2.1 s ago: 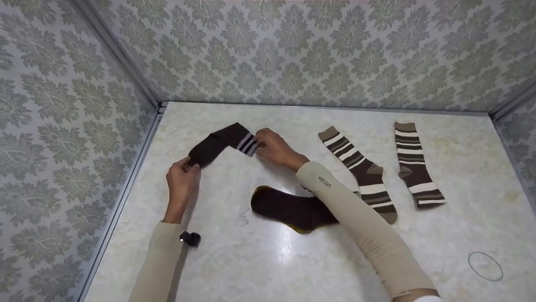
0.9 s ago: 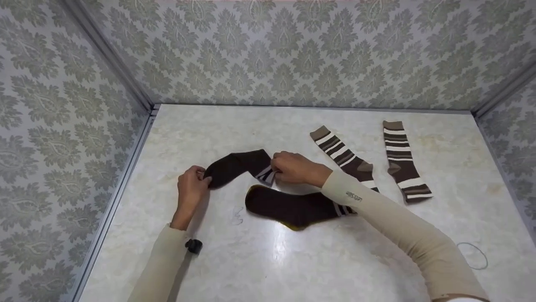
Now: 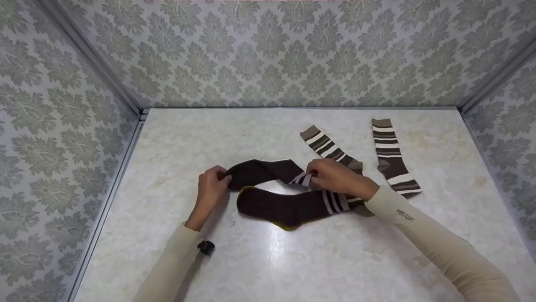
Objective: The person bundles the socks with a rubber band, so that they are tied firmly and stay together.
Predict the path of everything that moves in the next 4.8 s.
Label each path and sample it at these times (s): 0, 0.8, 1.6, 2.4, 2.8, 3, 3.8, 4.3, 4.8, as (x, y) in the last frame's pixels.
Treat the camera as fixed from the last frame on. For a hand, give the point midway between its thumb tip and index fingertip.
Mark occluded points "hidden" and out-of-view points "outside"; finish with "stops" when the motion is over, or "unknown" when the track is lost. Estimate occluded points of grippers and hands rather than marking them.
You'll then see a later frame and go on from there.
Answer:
dark brown sock with gray cuff stripes: (268, 171) (290, 171) (296, 203) (291, 214) (290, 211) (290, 209) (294, 205) (302, 196) (302, 196)
left hand: (225, 175) (232, 164) (238, 183) (239, 193) (239, 190) (239, 189) (245, 191) (249, 179) (277, 180)
right hand: (304, 176) (331, 158) (346, 185) (342, 201) (340, 199) (340, 200) (339, 199) (332, 171) (316, 142)

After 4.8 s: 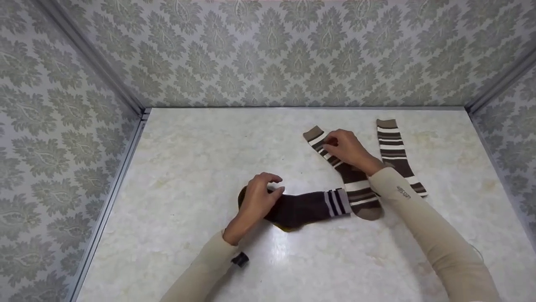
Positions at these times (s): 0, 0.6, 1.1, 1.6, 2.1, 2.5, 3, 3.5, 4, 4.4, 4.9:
brown and white striped sock: (348, 170) (348, 170) (343, 167) (344, 172) (346, 169) (347, 156) (327, 158) (322, 169) (323, 169) (312, 172) (299, 180)
left hand: (279, 182) (308, 194) (308, 196) (310, 194) (308, 193) (309, 192) (307, 190) (297, 178) (282, 180) (261, 176) (245, 177)
right hand: (319, 143) (307, 128) (306, 131) (312, 133) (324, 127) (338, 117) (344, 103) (333, 112) (347, 110) (363, 122) (362, 148)

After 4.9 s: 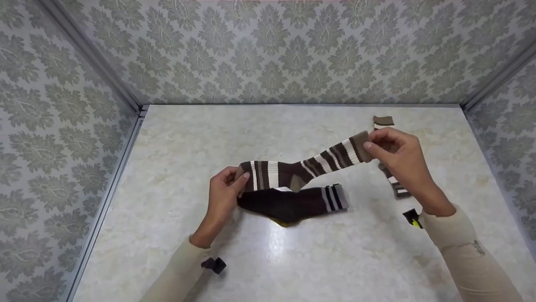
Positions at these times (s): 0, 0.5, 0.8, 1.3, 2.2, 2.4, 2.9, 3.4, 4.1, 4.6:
brown and white striped sock: (297, 173) (289, 194) (288, 203) (285, 206) (284, 205) (289, 204) (305, 203) (311, 201) stops
left hand: (244, 173) (238, 185) (238, 190) (235, 189) (237, 187) (243, 187) (259, 186) (265, 183) stops
right hand: (359, 143) (353, 176) (351, 187) (344, 195) (338, 196) (344, 196) (361, 193) (368, 185) (392, 148) (388, 130)

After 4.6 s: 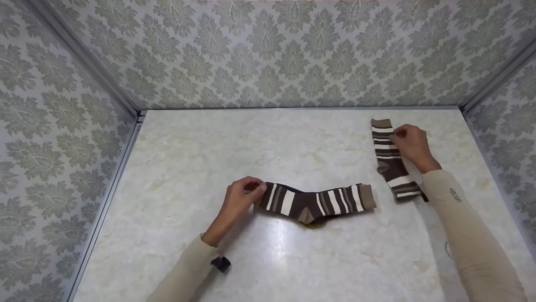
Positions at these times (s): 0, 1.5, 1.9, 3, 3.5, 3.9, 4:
brown and white striped sock: (391, 165) (388, 170) (385, 173) (372, 144) (329, 157) (295, 170) (286, 174)
right hand: (386, 133) (370, 127) (376, 128) (393, 108) (346, 113) (309, 130) (298, 133)

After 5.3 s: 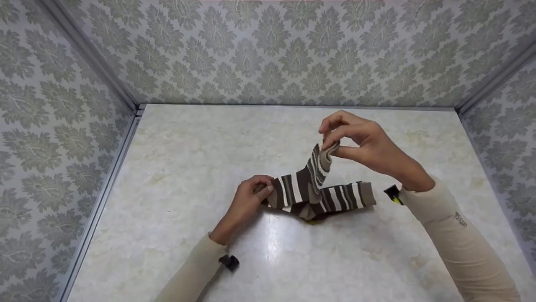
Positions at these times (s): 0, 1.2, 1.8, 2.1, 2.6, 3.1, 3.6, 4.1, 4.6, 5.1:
dark brown sock with yellow edging: (314, 221) (314, 221) (314, 221) (314, 221) (314, 221) (314, 221) (314, 221) (313, 223) (307, 221) (296, 213)
brown and white striped sock: (313, 210) (313, 210) (313, 210) (313, 210) (313, 210) (313, 210) (313, 210) (311, 214) (303, 212) (289, 206)
brown and white striped sock: (310, 182) (327, 184) (325, 182) (322, 184) (320, 196) (320, 194) (318, 195) (314, 196) (310, 194) (299, 188)
left hand: (268, 186) (266, 184) (258, 175) (254, 173) (258, 181) (261, 181) (262, 183) (265, 187) (260, 183) (251, 176)
right hand: (322, 150) (382, 168) (377, 173) (375, 173) (368, 184) (363, 185) (361, 185) (352, 184) (347, 183) (338, 177)

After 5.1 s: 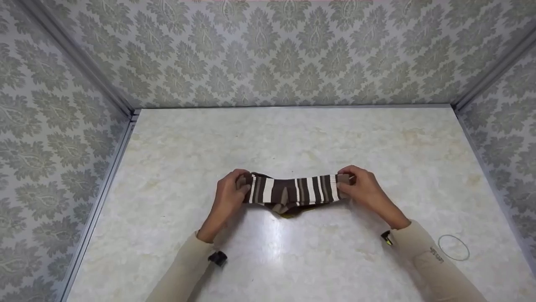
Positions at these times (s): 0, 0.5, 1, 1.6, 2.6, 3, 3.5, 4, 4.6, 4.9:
thin green rubber band: (453, 247) (453, 247) (453, 247) (453, 247) (453, 247) (453, 247) (445, 240) (441, 234) (434, 226) (432, 219)
left hand: (245, 179) (245, 172) (258, 170) (282, 174) (311, 178) (315, 179) (315, 184) (317, 183) stops
right hand: (333, 178) (329, 175) (347, 175) (388, 184) (429, 213) (434, 230) (436, 240) (433, 244) (427, 216) (426, 203)

